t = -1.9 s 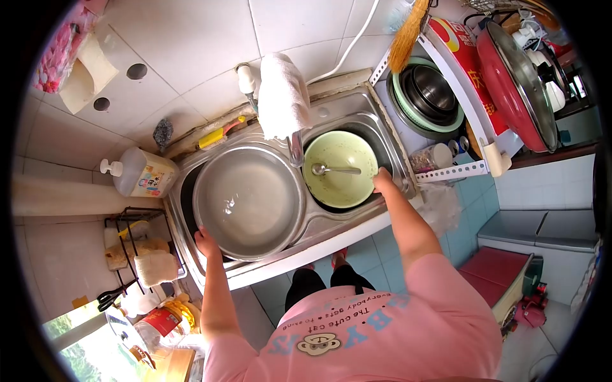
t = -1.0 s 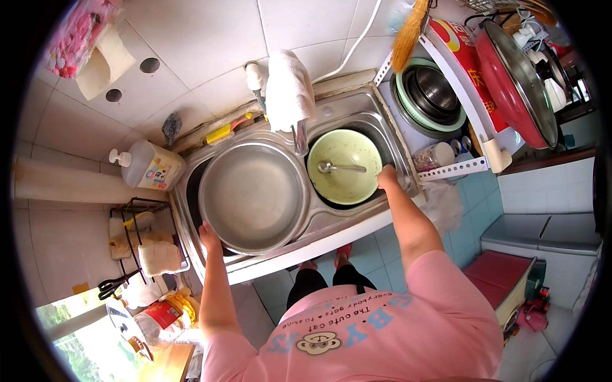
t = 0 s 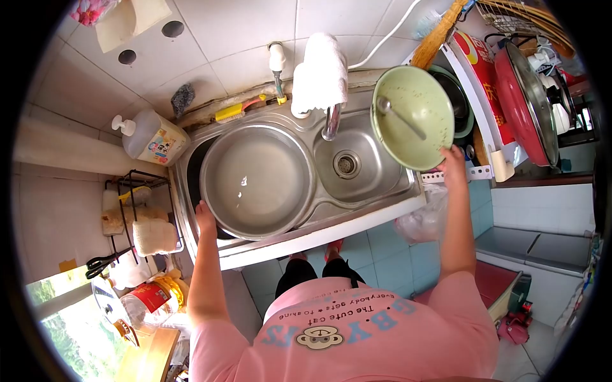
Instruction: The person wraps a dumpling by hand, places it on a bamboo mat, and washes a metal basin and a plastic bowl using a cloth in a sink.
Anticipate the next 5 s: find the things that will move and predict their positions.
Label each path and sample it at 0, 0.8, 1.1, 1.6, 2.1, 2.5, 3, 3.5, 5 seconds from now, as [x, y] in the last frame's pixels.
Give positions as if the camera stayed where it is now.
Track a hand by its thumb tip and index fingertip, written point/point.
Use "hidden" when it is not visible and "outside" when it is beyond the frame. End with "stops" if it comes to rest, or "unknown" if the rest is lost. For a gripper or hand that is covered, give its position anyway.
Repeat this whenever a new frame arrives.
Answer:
light green plastic bowl: [413, 117] [353, 157] [354, 160] [360, 150] stops
large metal basin: [257, 180] [257, 180] [257, 180] [258, 181] [257, 179] [256, 178] [298, 199] [345, 210] [348, 214]
left hand: [202, 200]/[206, 203] [198, 203]/[203, 205] [199, 202]/[205, 204] [196, 198]/[199, 199] [196, 185]/[200, 186] [190, 190]/[199, 190] [215, 204]/[224, 205] [263, 199]/[268, 202] [270, 204]/[271, 207]
right hand: [442, 147]/[440, 143] [384, 165]/[386, 161] [386, 166]/[391, 160] [347, 172]/[348, 170] [310, 182]/[311, 185] [315, 177]/[315, 179] [368, 202]/[365, 206] [404, 218]/[401, 223] [403, 216]/[400, 220]

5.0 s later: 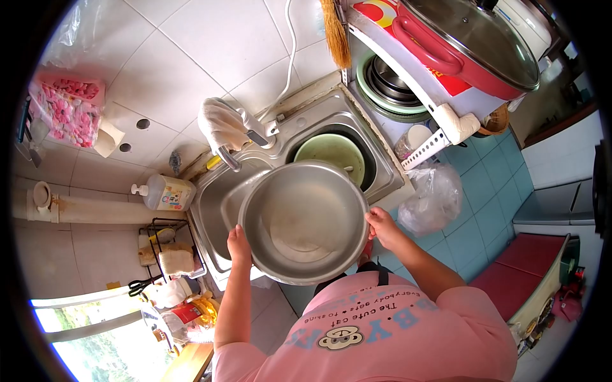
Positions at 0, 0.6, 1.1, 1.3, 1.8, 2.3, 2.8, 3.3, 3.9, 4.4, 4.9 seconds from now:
large metal basin: [304, 223] [302, 224] [302, 227] [302, 225] [305, 214] [314, 206] [327, 203] [340, 191] [313, 168] [313, 180] [241, 215]
left hand: [238, 225]/[244, 227] [235, 225]/[241, 228] [232, 227]/[238, 231] [233, 225]/[238, 227] [237, 201]/[242, 204] [248, 208]/[252, 214] [274, 228]/[277, 231] [289, 223]/[295, 228] [326, 220]/[331, 228] [316, 229]/[320, 238] [222, 250]/[222, 248]
right hand: [366, 214]/[365, 218] [365, 212]/[364, 217] [364, 212]/[366, 218] [365, 209]/[366, 216] [366, 202]/[366, 214] [374, 184]/[371, 191] [384, 183]/[383, 181] [393, 148]/[395, 144] [273, 117]/[275, 104] [284, 107]/[283, 99] [279, 192]/[280, 185]

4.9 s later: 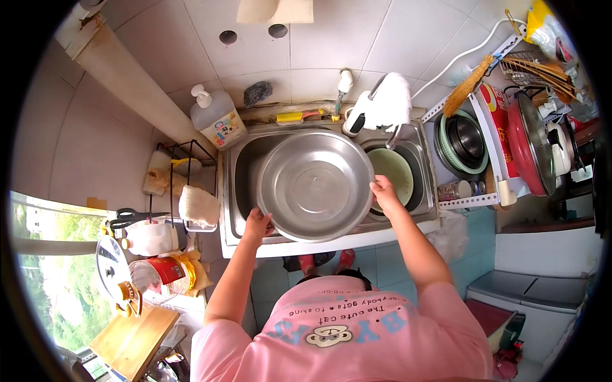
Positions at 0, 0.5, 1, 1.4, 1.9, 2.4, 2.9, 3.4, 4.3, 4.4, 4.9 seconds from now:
large metal basin: [316, 186] [301, 181] stops
swivel faucet draped with white cloth: [387, 118] [387, 118] [389, 119] [359, 101] [352, 110] [358, 109] stops
left hand: [271, 214]/[268, 211] [264, 209]/[260, 206] [250, 205]/[243, 199] [297, 183]/[298, 179] [321, 145]/[333, 143] [323, 134]/[336, 137] [325, 155]/[317, 152] [326, 158]/[319, 152] [308, 146]/[321, 144] [317, 141]/[324, 146] [324, 144]/[337, 147]
right hand: [371, 182]/[370, 176] [352, 184]/[356, 178] [396, 155]/[401, 134] [342, 147]/[350, 115] [377, 139]/[377, 124] [327, 156]/[325, 137] [316, 149]/[318, 151] [317, 156]/[315, 157] [328, 147]/[319, 145] [328, 156]/[322, 149] [326, 154]/[327, 156]

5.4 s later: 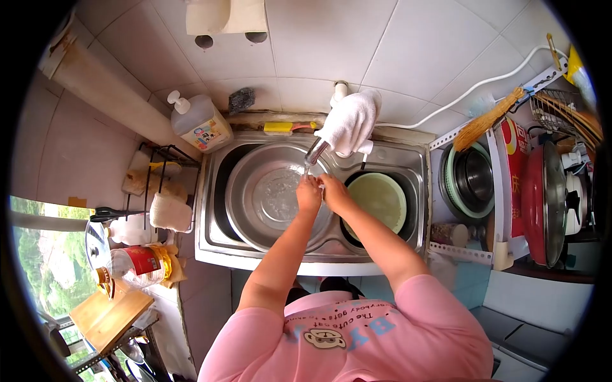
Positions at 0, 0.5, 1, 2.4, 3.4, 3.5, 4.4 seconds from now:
left hand: [315, 179]/[314, 181] [308, 178]/[312, 174] [306, 169]/[309, 169] [297, 164]/[304, 166] [289, 232]/[286, 230] [282, 229]/[282, 222] [238, 224]/[240, 229]
right hand: [322, 185]/[321, 181] [368, 171]/[368, 163] [369, 167]/[365, 160] [294, 181]/[297, 180] [304, 225]/[299, 219] [303, 224]/[296, 215] [326, 209]/[333, 211]

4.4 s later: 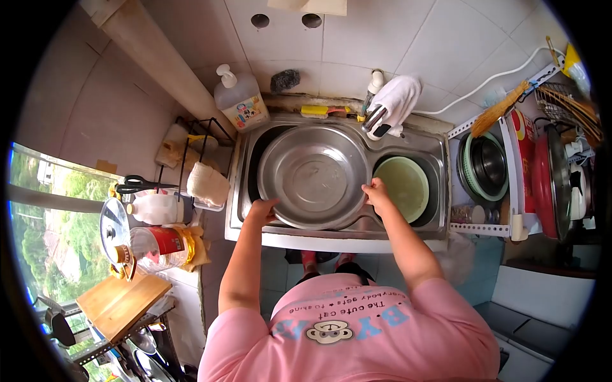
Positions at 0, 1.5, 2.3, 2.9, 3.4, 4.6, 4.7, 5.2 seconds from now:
large metal basin: [314, 177] [302, 192] [377, 222] [437, 231] [449, 209] [454, 209] [454, 207] [418, 210]
left hand: [276, 199]/[276, 204] [254, 217]/[254, 214] [324, 229]/[325, 226] [393, 243]/[393, 245] [409, 246]/[407, 253] [422, 252]/[420, 259] [422, 253]/[419, 259] [364, 238]/[363, 244]
right hand: [362, 185]/[368, 187] [354, 215]/[359, 217] [427, 258]/[429, 261] [489, 240]/[489, 239] [489, 189]/[492, 191] [463, 157]/[471, 158] [461, 157]/[470, 158] [470, 203]/[473, 208]

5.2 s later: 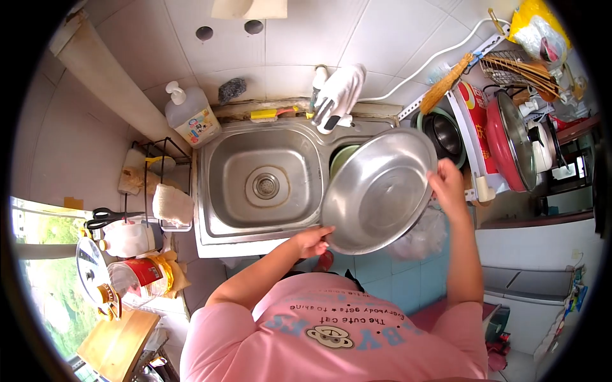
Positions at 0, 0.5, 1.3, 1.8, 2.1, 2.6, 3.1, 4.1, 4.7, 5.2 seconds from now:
large metal basin: [380, 191] [266, 181] [272, 178] [277, 177] [282, 196] stops
beige paper towel: [250, 9] [250, 9] [250, 9] [250, 9] [250, 9] [250, 9] [250, 9] [245, 37] [249, 174] [303, 177]
left hand: [333, 228]/[334, 233] [235, 219]/[233, 218] [239, 212]/[237, 212] [245, 213]/[248, 219] [253, 205]/[242, 188] [273, 187]/[267, 165] [274, 210]/[273, 192] [255, 159]/[249, 138] [282, 184]/[281, 179] [315, 207]/[314, 196]
right hand: [429, 173]/[433, 177] [347, 223]/[350, 216] [347, 232]/[350, 226] [335, 224]/[337, 219] [313, 198]/[317, 189] [302, 192]/[306, 172] [300, 194]/[300, 184] [254, 80]/[256, 83] [257, 247]/[253, 233] [309, 225]/[298, 209]

